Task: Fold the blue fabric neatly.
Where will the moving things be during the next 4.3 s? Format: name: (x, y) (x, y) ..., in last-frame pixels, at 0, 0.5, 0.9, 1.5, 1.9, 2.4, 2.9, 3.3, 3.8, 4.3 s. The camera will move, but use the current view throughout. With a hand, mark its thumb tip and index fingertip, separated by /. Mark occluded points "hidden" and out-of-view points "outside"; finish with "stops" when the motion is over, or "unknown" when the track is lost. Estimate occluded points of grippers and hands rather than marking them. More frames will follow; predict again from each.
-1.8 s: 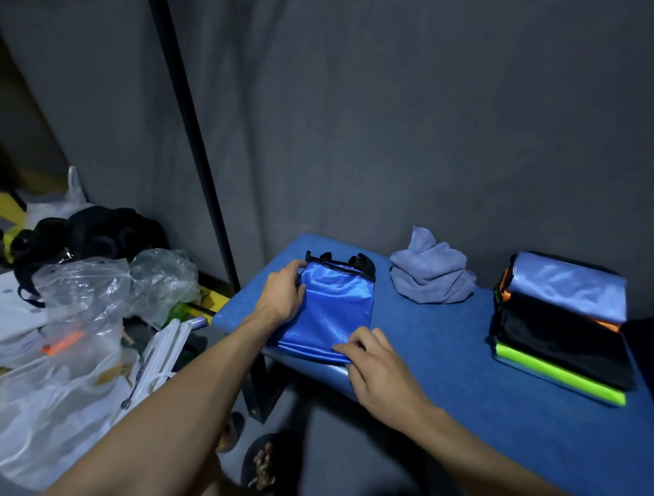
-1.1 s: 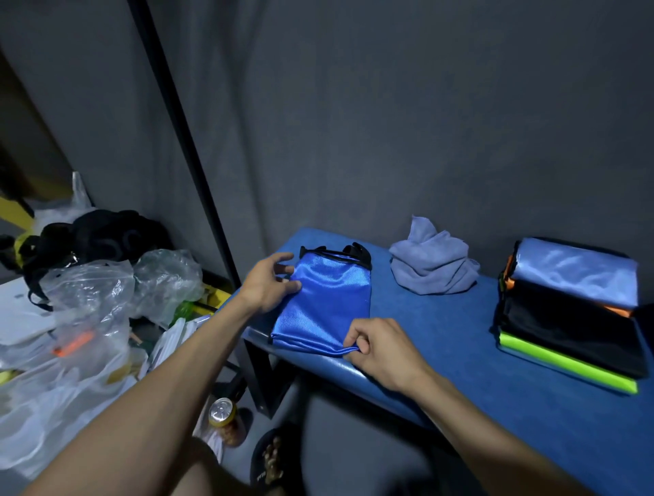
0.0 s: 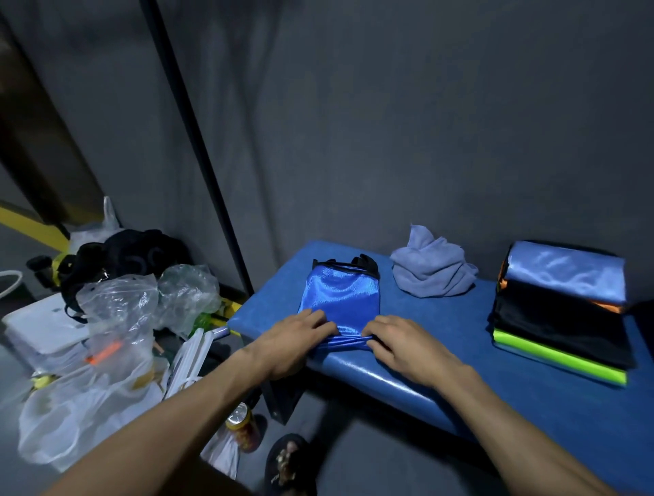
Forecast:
royal blue satin fabric with black trim: (341, 302) (349, 302) (376, 294) (359, 300) (357, 285) (359, 287) (359, 288) (359, 291) (369, 296) (367, 296)
left hand: (307, 344)/(333, 330) (308, 326)/(321, 320) (336, 229)/(338, 215) (329, 271)/(318, 264) (384, 330)/(390, 313) (374, 330)/(393, 319) (395, 336)/(388, 326) (386, 342)/(396, 326) (388, 347)/(394, 342) (389, 345)/(378, 350)
right hand: (367, 338)/(364, 335) (387, 325)/(384, 325) (416, 224)/(417, 219) (388, 312)/(401, 312) (386, 340)/(406, 321) (410, 334)/(406, 335) (389, 336)/(394, 329) (403, 374)/(400, 363) (407, 334)/(411, 339) (392, 325)/(407, 331)

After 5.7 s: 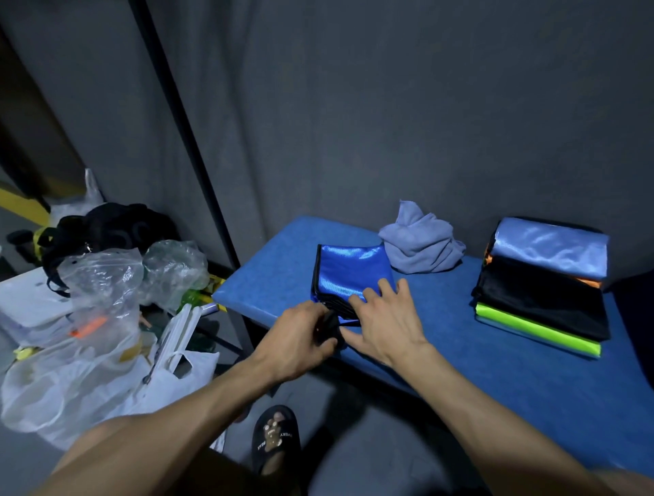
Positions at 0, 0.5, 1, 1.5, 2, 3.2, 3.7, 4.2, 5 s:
royal blue satin fabric with black trim: (352, 276) (350, 276) (348, 279) (348, 280) (348, 281) (365, 299) (362, 296) (364, 296) (370, 295)
left hand: (338, 340)/(327, 328) (325, 329)/(322, 325) (323, 295)/(315, 305) (324, 293)/(309, 285) (331, 286)/(320, 298) (346, 266)/(323, 291) (332, 267)/(331, 272) (334, 265)/(336, 275) (336, 261)/(332, 272)
right hand: (341, 330)/(367, 317) (330, 331)/(356, 310) (331, 338)/(343, 292) (379, 332)/(366, 305) (389, 323)/(372, 307) (396, 280)/(394, 277) (403, 277)/(399, 285) (398, 279)/(395, 273) (411, 285)/(403, 276)

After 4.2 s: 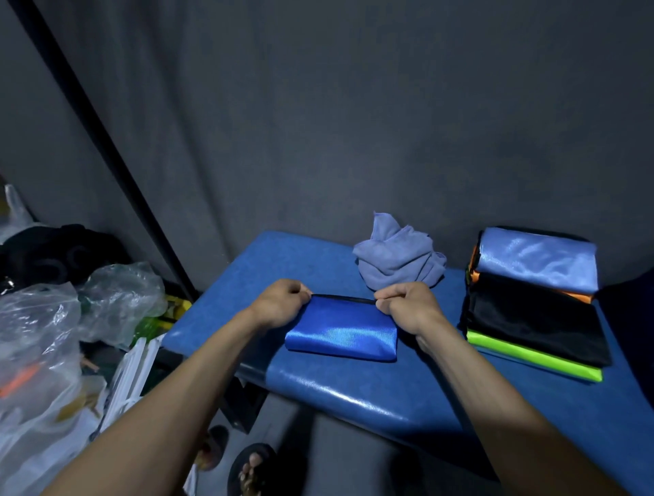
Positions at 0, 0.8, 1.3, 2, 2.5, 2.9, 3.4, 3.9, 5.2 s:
royal blue satin fabric with black trim: (342, 327) (349, 326) (351, 327) (325, 328) (318, 331) (322, 331) (343, 328) (352, 335) (525, 312)
left hand: (305, 294)/(308, 305) (307, 289)/(304, 301) (306, 289)/(305, 302) (298, 306)/(293, 321) (304, 307)/(302, 318) (318, 292)/(306, 297) (311, 297)/(313, 295) (308, 309)/(309, 313) (487, 276)/(474, 287)
right hand: (379, 305)/(375, 299) (394, 311)/(384, 300) (398, 300)/(376, 302) (339, 306)/(330, 295) (334, 314)/(329, 288) (331, 316)/(331, 287) (380, 298)/(381, 307) (377, 303)/(375, 303) (589, 290)/(581, 324)

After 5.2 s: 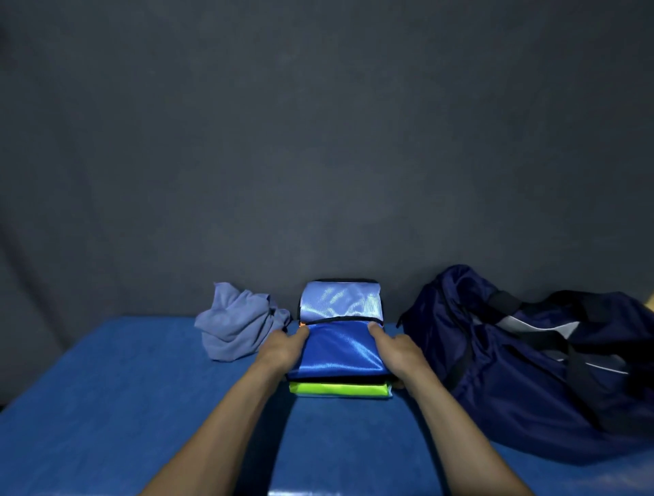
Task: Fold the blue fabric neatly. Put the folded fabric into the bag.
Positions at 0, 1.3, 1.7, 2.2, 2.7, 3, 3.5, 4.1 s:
royal blue satin fabric with black trim: (338, 350) (364, 357) (458, 337) (592, 365) outside (588, 280) (553, 330) (521, 334)
black and neon green folded fabric stack: (339, 387) (370, 401) (456, 389) (556, 396) (631, 334) (549, 314) (532, 367) (545, 386)
navy duffel bag: (536, 368) (536, 368) (536, 368) (536, 368) (536, 368) (566, 378) (554, 395) (552, 395)
left hand: (305, 324)/(302, 336) (329, 331)/(348, 347) (432, 292)/(438, 311) (596, 309)/(563, 278) (582, 279)/(543, 297) (547, 389)/(544, 377) (497, 315)/(496, 293) (487, 262)/(480, 273)
right hand: (372, 321)/(380, 349) (384, 337)/(404, 333) (493, 312)/(512, 316) (632, 307)/(592, 281) outside/(646, 308) (590, 274)/(563, 284) (560, 322)/(537, 326) (529, 327)/(516, 332)

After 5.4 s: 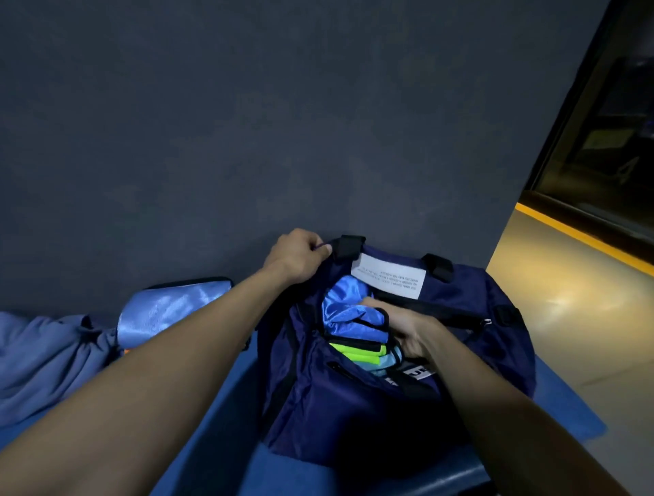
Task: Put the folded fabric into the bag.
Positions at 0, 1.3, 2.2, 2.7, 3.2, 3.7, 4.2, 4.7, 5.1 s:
royal blue satin fabric with black trim: (353, 312) (364, 332) (350, 328) (331, 313) (345, 339) stops
black and neon green folded fabric stack: (360, 351) (376, 363) hidden hidden hidden hidden hidden hidden hidden
light blue, orange and green folded fabric stack: (169, 310) (169, 310) (169, 310) (169, 310) (169, 310) (169, 310) (188, 315) (122, 314) (454, 330)
navy duffel bag: (383, 378) (385, 392) (378, 389) (373, 392) stops
left hand: (330, 248)/(321, 260) (357, 331)/(363, 309) (350, 238)/(334, 248) (341, 252)/(323, 265) (329, 271)/(326, 260) (174, 314)/(186, 304) (162, 317)/(188, 308) (132, 250)/(173, 283) (351, 277)/(349, 299)
right hand: (352, 311)/(348, 327) (385, 301)/(397, 339) (339, 339)/(345, 343) (310, 326)/(331, 290) (328, 311)/(335, 285) (130, 371)/(140, 373) (171, 299)/(188, 328) (126, 292)/(154, 287) (455, 306)/(425, 292)

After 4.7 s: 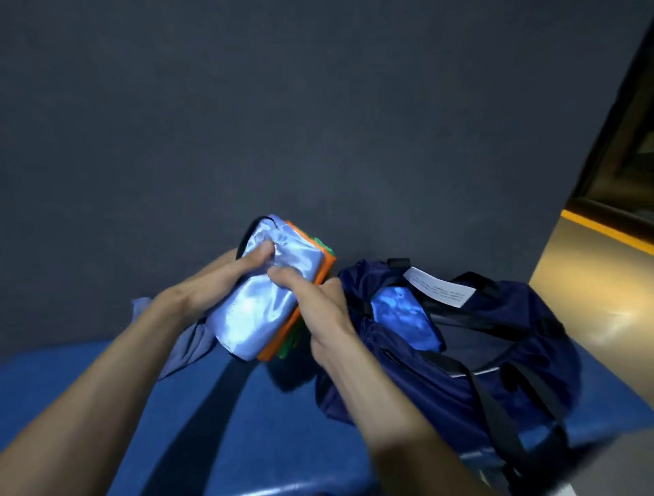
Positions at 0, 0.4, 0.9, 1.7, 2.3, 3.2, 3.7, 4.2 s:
royal blue satin fabric with black trim: (405, 318) (405, 318) (405, 318) (405, 318) (405, 318) (405, 318) (414, 334) (413, 333)
light blue, orange and green folded fabric stack: (268, 289) (512, 310) (462, 309) (453, 319) (459, 321) (462, 322) (457, 314) (457, 314)
navy duffel bag: (455, 358) (455, 358) (455, 358) (455, 358) (455, 358) (455, 370) (447, 369) (449, 367)
left hand: (282, 244)/(294, 270) (421, 269)/(417, 289) (418, 331)/(410, 270) (414, 340)/(422, 285) (441, 301)/(435, 296) (469, 323)/(457, 304) (407, 356)/(427, 321) (412, 348)/(427, 317)
right hand: (270, 274)/(280, 273) (511, 290)/(483, 282) (458, 292)/(455, 298) (429, 300)/(454, 279) (455, 307)/(461, 288) (471, 343)/(510, 356) (497, 380)/(505, 371) (482, 369)/(505, 371)

